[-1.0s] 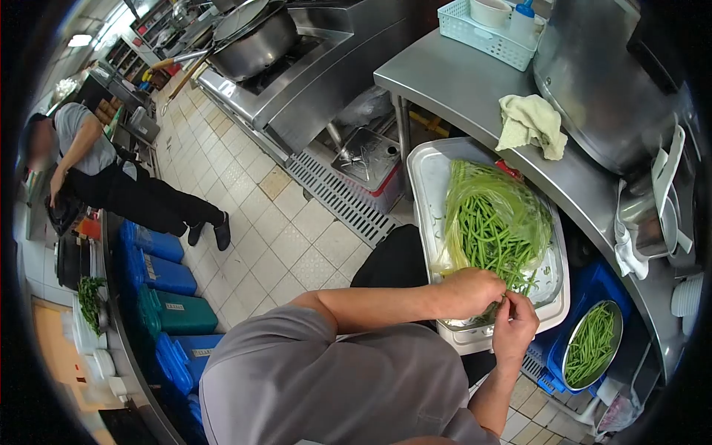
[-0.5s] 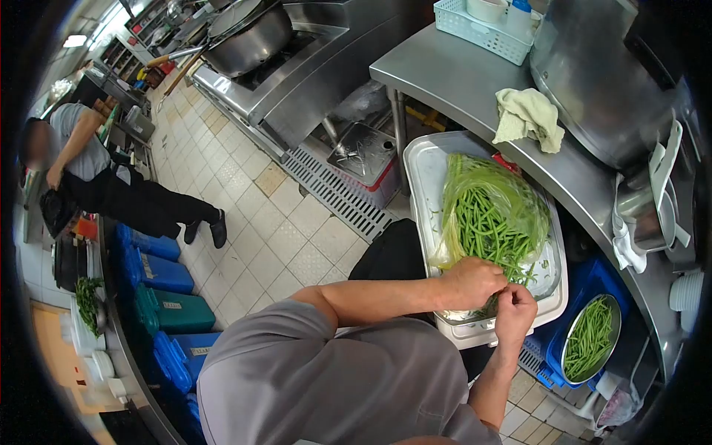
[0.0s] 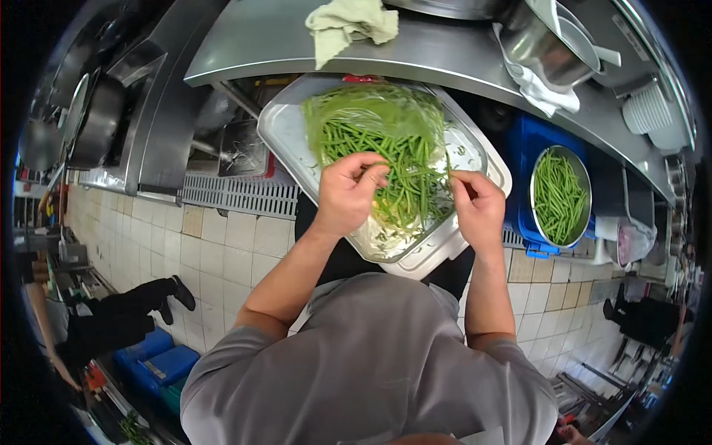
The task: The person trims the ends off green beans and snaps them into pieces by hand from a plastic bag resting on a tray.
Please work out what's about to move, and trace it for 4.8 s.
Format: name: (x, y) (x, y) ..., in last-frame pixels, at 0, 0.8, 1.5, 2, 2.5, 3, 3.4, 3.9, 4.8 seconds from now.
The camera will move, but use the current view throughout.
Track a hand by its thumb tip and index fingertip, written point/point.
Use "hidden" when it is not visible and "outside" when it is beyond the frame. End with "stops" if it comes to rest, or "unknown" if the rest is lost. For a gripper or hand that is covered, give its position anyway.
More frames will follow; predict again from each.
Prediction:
handful of green beans: hidden (419, 195) (399, 173) (402, 180) (403, 183) (401, 179) (396, 175) (402, 177) (420, 154)
left hand: (382, 170)/(384, 163) (417, 189)/(421, 186) (375, 139)/(382, 134) (401, 176)/(409, 168) (393, 175)/(399, 164) (392, 172)/(397, 162) (378, 161)/(387, 152) (385, 166)/(393, 157) (404, 145)/(411, 135)
right hand: (453, 180)/(453, 171) (431, 202)/(427, 193) (407, 209)/(410, 190) (416, 196)/(404, 189) (420, 204)/(419, 197) (433, 201)/(429, 194) (441, 182)/(433, 184) (421, 202)/(420, 195) (444, 190)/(436, 179)

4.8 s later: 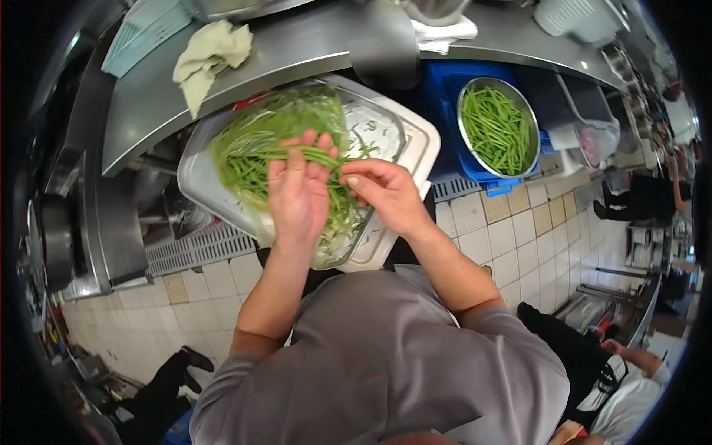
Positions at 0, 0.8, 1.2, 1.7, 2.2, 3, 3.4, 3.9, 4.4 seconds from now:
handful of green beans: (311, 155) (304, 154) (315, 166) (329, 180) (284, 163) (296, 189) (299, 191) (311, 189) (315, 196)
left hand: (291, 154)/(295, 140) (278, 150)/(286, 138) (261, 175)/(270, 187) (317, 187)/(330, 168) (289, 153)/(293, 150) (309, 182)/(313, 184) (312, 192)/(318, 197) (310, 192)/(311, 186) (308, 209)/(315, 186)
right hand: (351, 179)/(341, 170) (356, 159)/(345, 163) (338, 189)/(350, 185) (345, 175)/(343, 165) (339, 166)/(338, 152) (333, 174)/(331, 167) (334, 171)/(331, 176) (342, 183)/(339, 181) (340, 190)/(338, 185)

